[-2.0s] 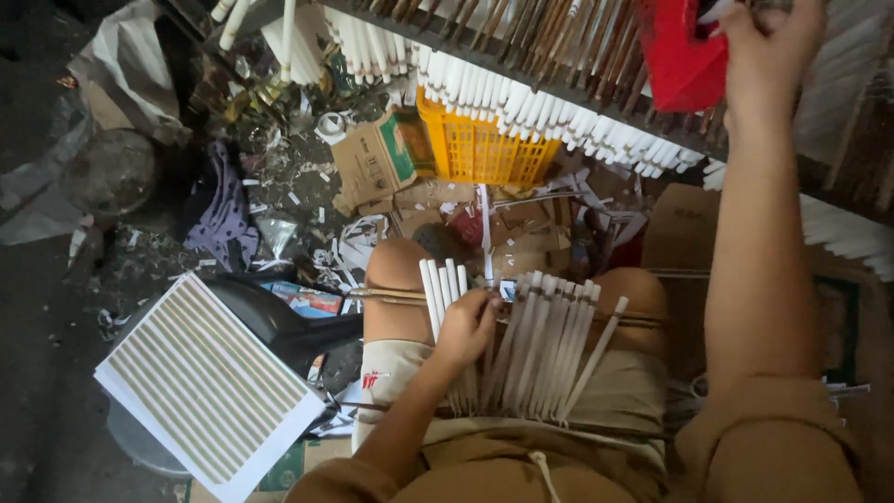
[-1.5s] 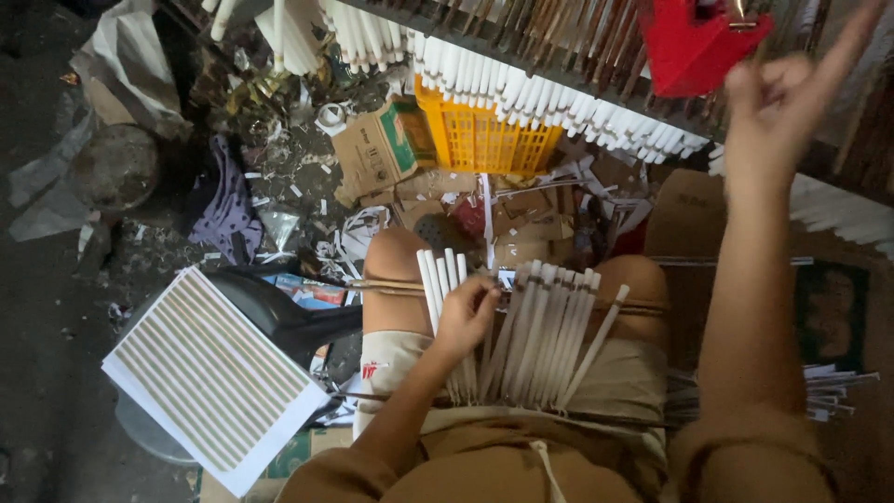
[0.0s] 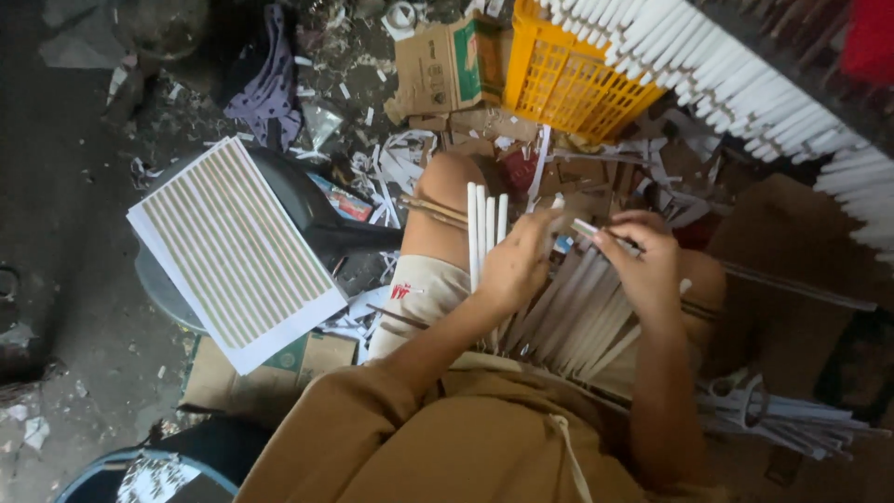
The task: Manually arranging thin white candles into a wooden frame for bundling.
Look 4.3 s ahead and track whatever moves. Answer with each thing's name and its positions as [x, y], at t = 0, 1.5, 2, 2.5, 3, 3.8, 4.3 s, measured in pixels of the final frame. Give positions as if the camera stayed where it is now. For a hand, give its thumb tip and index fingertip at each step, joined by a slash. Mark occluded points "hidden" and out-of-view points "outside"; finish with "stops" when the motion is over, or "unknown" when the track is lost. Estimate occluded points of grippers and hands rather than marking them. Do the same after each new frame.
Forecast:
left hand: [540, 254]/[553, 207] [560, 246]/[574, 226] [536, 208]/[561, 199] [535, 253]/[532, 216] [558, 262]/[564, 236] [556, 268]/[560, 247] [515, 233]/[499, 275]
right hand: [592, 233]/[602, 232] [553, 252]/[636, 173] [551, 258]/[592, 193] [605, 225]/[600, 217] [569, 236]/[576, 224] [556, 254]/[569, 227] outside

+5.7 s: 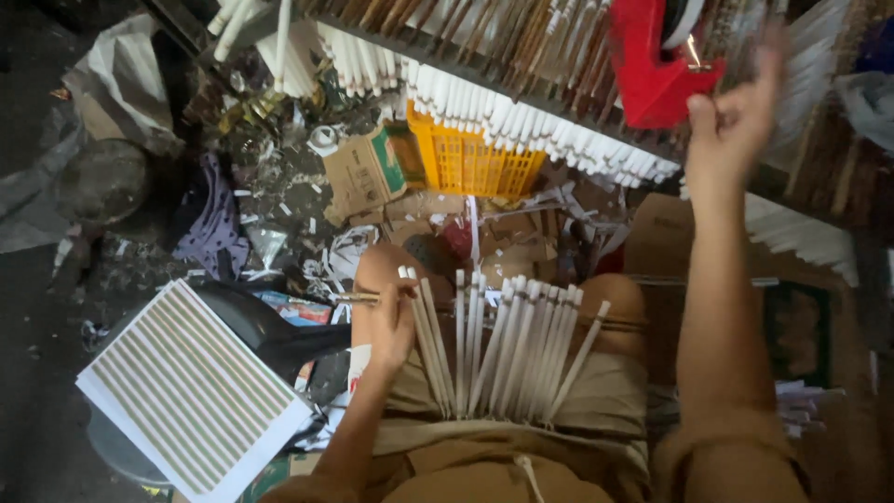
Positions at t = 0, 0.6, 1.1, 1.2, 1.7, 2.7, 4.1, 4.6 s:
row of white candles on a wooden stick: [506, 349] [488, 359] [500, 355] [502, 355] [495, 358] [502, 358] [490, 353] [504, 357]
small paper label with tape: hidden hidden [490, 270] [498, 276] [483, 286] [484, 288] hidden hidden
left hand: [406, 302]/[413, 288] [435, 283]/[454, 260] [454, 326]/[452, 312] [453, 330]/[453, 318] [471, 318]/[462, 284] [493, 315]/[479, 297] [416, 285]/[442, 277] [451, 329]/[445, 282]
right hand: [695, 99]/[772, 47] [453, 309]/[460, 324] [495, 286]/[495, 281] [505, 284]/[505, 282] [494, 289]/[501, 286] [477, 304]/[489, 296] [452, 312]/[460, 252] [490, 288]/[487, 280]

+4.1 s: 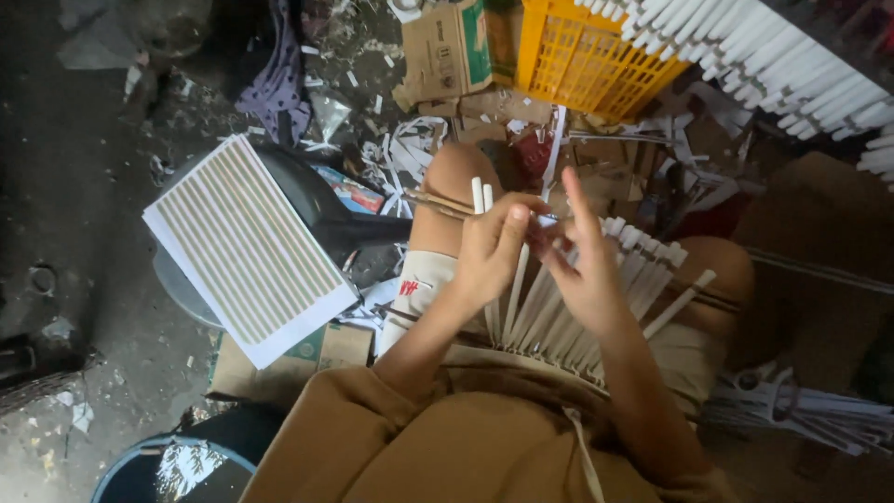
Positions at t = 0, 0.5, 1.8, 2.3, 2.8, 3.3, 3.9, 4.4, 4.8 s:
left hand: [512, 204]/[542, 200] [523, 257]/[533, 204] [567, 257]/[582, 246] [472, 217]/[468, 231] [482, 198]/[479, 194] [529, 224]/[575, 194] [513, 248]/[503, 213] [540, 250]/[543, 229] [551, 261]/[547, 235]
right hand: [538, 242]/[572, 174] [587, 224]/[585, 214] [548, 257]/[582, 184] outside outside [532, 250]/[541, 259] [564, 229]/[567, 222] [545, 226]/[548, 223] [543, 237]/[545, 229]

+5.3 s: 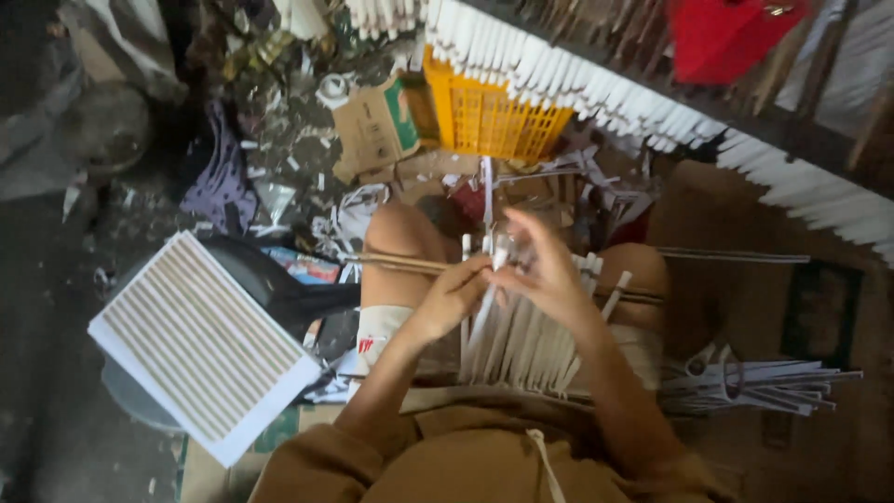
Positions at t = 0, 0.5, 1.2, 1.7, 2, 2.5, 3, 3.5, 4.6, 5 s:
row of white candles on a wooden stick: [528, 328] [522, 319] [607, 340] outside outside [883, 20] outside hidden hidden hidden
row of white candles on a wooden stick: hidden hidden hidden hidden hidden hidden hidden [832, 6] [535, 321] [532, 329]
left hand: [487, 279]/[502, 261] [460, 284]/[452, 257] [609, 323]/[592, 281] [480, 226]/[471, 247] [466, 217]/[468, 224] [472, 230]/[481, 222] [475, 230]/[481, 227] [478, 235]/[478, 231] [466, 386]/[453, 385] [470, 278]/[458, 272]
right hand: [494, 283]/[513, 219] [568, 401]/[580, 403] [687, 332]/[696, 341] outside outside [880, 42]/outside [838, 11]/[869, 8] [804, 7]/[810, 10] [618, 417]/[623, 420] [661, 311]/[662, 297]

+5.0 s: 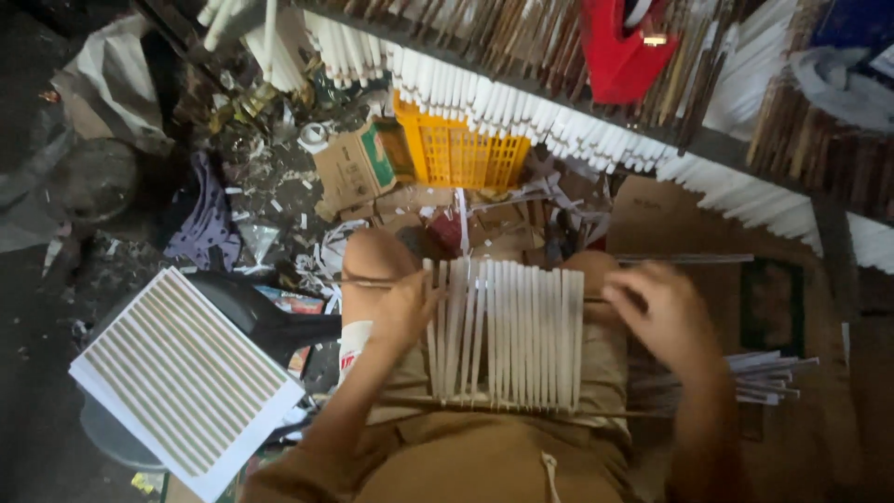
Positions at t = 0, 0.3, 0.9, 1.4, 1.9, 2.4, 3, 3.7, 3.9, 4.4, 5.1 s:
small paper label with tape: hidden hidden hidden hidden [702, 17] [694, 4] [458, 275] [461, 274] [478, 268] [451, 265] [440, 277]
left hand: [440, 288]/[429, 285] [441, 285]/[437, 276] [439, 285]/[436, 274] [438, 287]/[436, 272] [441, 281]/[437, 273] [436, 291]/[435, 273] [439, 246]/[463, 232] [442, 280]/[450, 274] [440, 306]/[433, 285] [454, 307]/[443, 275] [458, 298]/[448, 281]
right hand: [606, 296]/[606, 285] [588, 258]/[584, 251] [691, 120]/[703, 92] [647, 4]/[650, 45] [679, 35]/[684, 38] [655, 62]/[714, 10] [469, 288]/[468, 302] [474, 283]/[476, 278] [487, 280]/[489, 286] [457, 270]/[466, 264] [436, 286]/[452, 285]

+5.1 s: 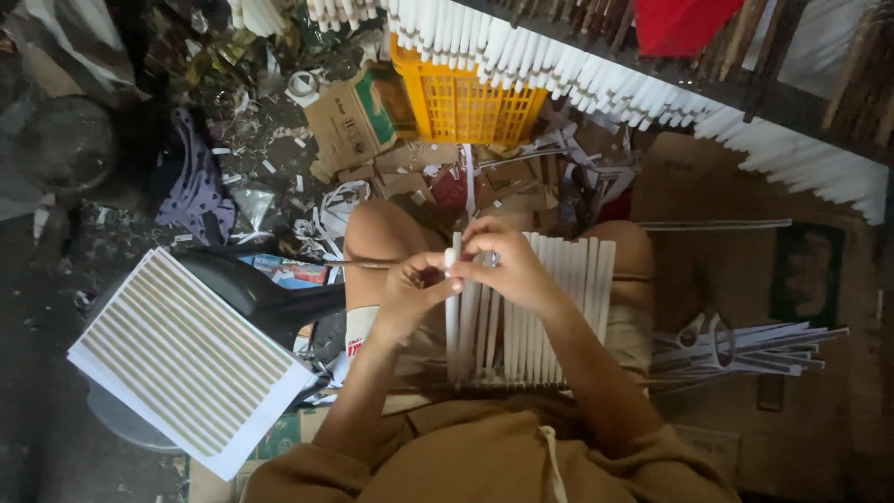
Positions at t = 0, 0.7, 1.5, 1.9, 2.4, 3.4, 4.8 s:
small paper label with tape: [453, 261] [453, 266] [432, 249] [406, 251] stops
small paper label with tape: hidden hidden hidden [514, 223] [483, 244] [472, 255] hidden
left hand: [473, 283]/[460, 263] [441, 287]/[450, 249] [399, 256]/[424, 243] [454, 281]/[458, 257] [463, 285]/[457, 237] [478, 278]/[486, 259] [397, 264]/[406, 250]
right hand: [449, 270]/[465, 267] [413, 298]/[430, 196] [440, 274]/[436, 244] [523, 233]/[529, 228] [493, 246]/[495, 236] [474, 274]/[478, 244] outside/[732, 22]

